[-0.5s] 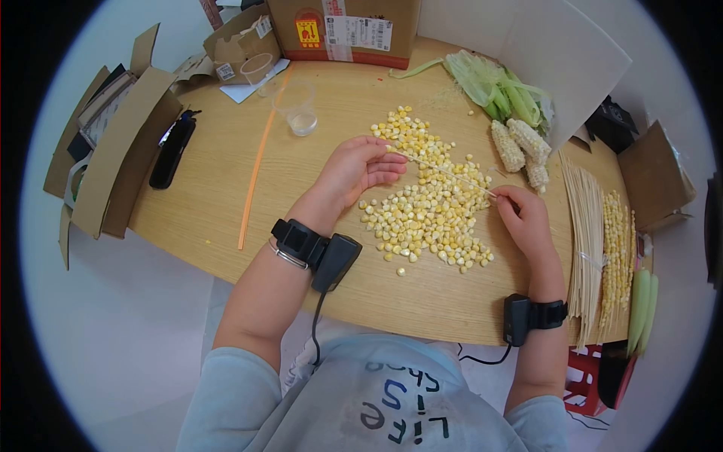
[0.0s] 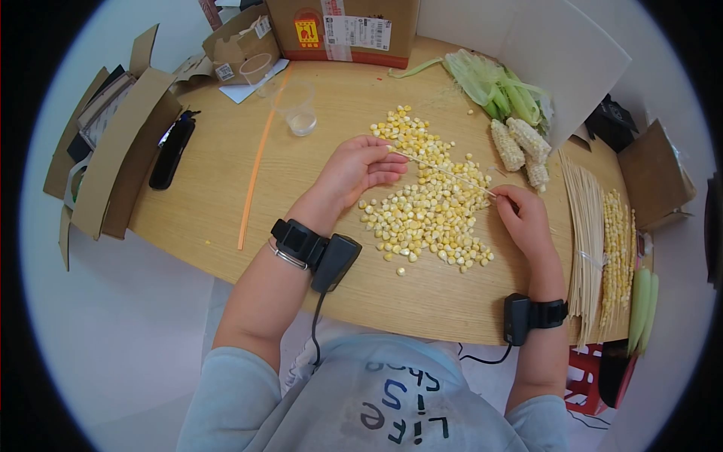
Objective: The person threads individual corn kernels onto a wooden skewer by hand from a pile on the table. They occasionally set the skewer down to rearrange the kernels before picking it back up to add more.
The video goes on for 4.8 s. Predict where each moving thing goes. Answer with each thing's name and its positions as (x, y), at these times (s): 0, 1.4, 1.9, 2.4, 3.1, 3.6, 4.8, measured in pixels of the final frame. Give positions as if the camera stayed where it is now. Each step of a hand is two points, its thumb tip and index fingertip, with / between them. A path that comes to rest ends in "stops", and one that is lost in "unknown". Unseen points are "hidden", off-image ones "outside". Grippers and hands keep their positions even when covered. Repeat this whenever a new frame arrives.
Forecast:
wooden skewer: (463, 180) (469, 179) (441, 182) (421, 182) (484, 193) (486, 189) (478, 186)
yellow corn kernel: (390, 148) (400, 139) (446, 185) (460, 198) hidden hidden hidden
left hand: (386, 146)/(388, 146) (392, 142)/(395, 137) (442, 186)/(442, 182) (453, 204)/(454, 194) (391, 161)/(392, 156) (415, 179)/(412, 166) (417, 154)/(414, 161)
right hand: (501, 198)/(496, 192) (500, 196)/(496, 189) (477, 207)/(471, 198) (474, 208)/(468, 200) (498, 193)/(504, 196) (501, 192)/(502, 190) (494, 198)/(492, 189)

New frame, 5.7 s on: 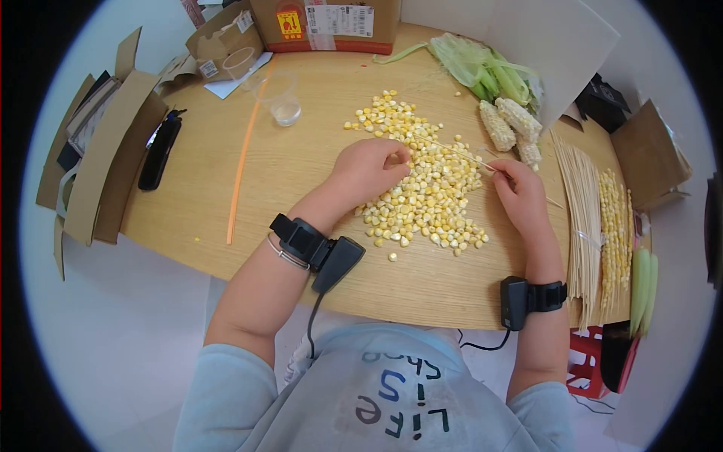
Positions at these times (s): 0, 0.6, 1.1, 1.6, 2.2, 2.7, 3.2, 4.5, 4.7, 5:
wooden skewer: (487, 165) (487, 165) (486, 166) (484, 166) (486, 166) (482, 168) (481, 171) (457, 161) (439, 147) (438, 144)
yellow corn kernel: (479, 160) (479, 160) (479, 161) (477, 160) (479, 161) (474, 164) (474, 167) hidden hidden (497, 166)
yellow corn kernel: hidden hidden hidden hidden (415, 171) (396, 137) (398, 139) (402, 142) (387, 129) (383, 125)
left hand: (404, 170)/(403, 162) (391, 173)/(396, 166) (397, 175)/(402, 164) (397, 180)/(397, 174) (408, 182)/(413, 174) (393, 140)/(394, 131) (393, 140)/(396, 132) (400, 144)/(392, 132) (384, 130)/(374, 118) (379, 125)/(368, 112)
right hand: (498, 174)/(493, 166) (499, 173)/(494, 166) (498, 175)/(494, 167) (498, 176)/(493, 167) (499, 176)/(493, 168) (494, 178)/(487, 168) (492, 180)/(484, 169) (495, 179)/(487, 157) (512, 176)/(506, 153) (509, 175)/(506, 172)

